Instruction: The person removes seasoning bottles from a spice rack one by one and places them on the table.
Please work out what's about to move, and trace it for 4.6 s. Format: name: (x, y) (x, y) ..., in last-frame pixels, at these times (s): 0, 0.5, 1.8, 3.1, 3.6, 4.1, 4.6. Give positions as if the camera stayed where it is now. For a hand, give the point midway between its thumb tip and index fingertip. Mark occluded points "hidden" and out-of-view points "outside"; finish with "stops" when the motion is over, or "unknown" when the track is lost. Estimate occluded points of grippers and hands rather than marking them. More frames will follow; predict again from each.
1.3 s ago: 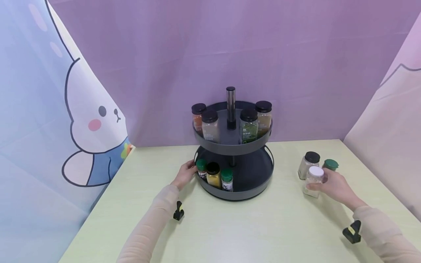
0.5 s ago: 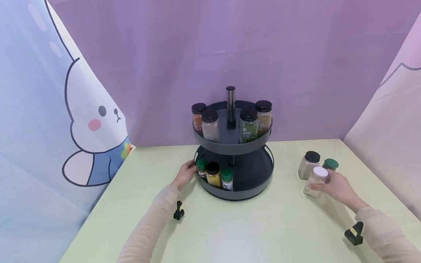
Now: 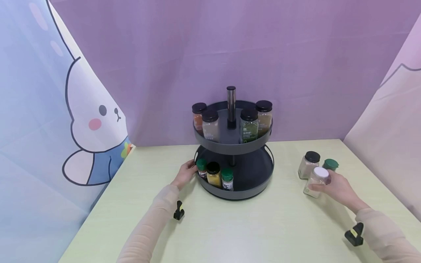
right hand: (314, 180) (314, 179) (317, 169) (301, 159) (282, 166) (275, 166) (272, 164)

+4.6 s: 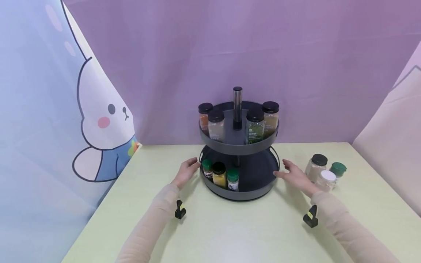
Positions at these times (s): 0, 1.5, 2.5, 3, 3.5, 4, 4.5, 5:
green-capped bottle of reddish spice: (208, 169) (208, 168) (207, 166) (206, 162) (198, 157) (184, 158) (171, 159) (167, 164)
left hand: (197, 160) (209, 165) (209, 164) (207, 157) (199, 152) (185, 152) (172, 154) (166, 158)

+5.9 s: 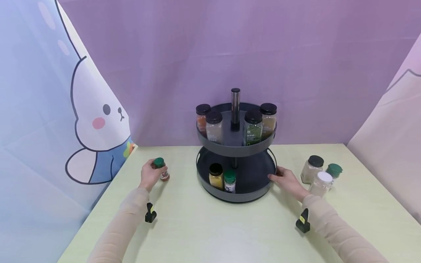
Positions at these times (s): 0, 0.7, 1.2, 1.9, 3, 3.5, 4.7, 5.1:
left hand: (160, 163) (160, 164) (159, 164) (184, 154) (215, 172) (218, 177) (218, 176) (216, 172)

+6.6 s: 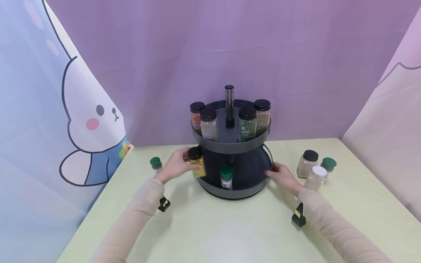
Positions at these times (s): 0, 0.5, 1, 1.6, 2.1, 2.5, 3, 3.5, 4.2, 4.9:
black-lidded jar of yellow spice: (197, 162) (187, 163) (180, 166) (176, 167) stops
left hand: (199, 160) (189, 162) (182, 164) (177, 165) stops

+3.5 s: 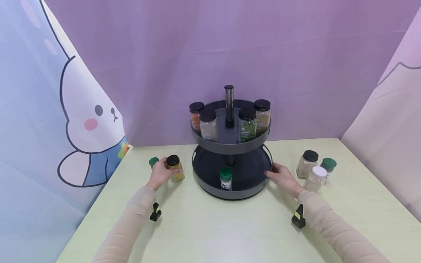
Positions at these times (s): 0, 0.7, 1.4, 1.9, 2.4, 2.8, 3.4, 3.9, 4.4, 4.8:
left hand: (175, 165) (175, 165) (175, 165) (175, 159) (177, 152) (192, 157) (212, 171) (222, 176) (228, 179) (228, 180)

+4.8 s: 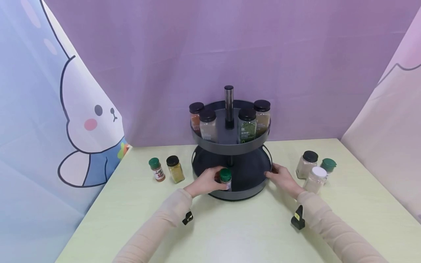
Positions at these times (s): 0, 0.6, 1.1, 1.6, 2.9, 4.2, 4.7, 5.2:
green-capped bottle of white seasoning: (226, 180) (226, 179) (225, 179) (223, 173) (201, 169) (167, 175) (161, 181) (162, 181)
left hand: (228, 180) (228, 182) (227, 181) (224, 171) (202, 167) (168, 174) (162, 177) (162, 177)

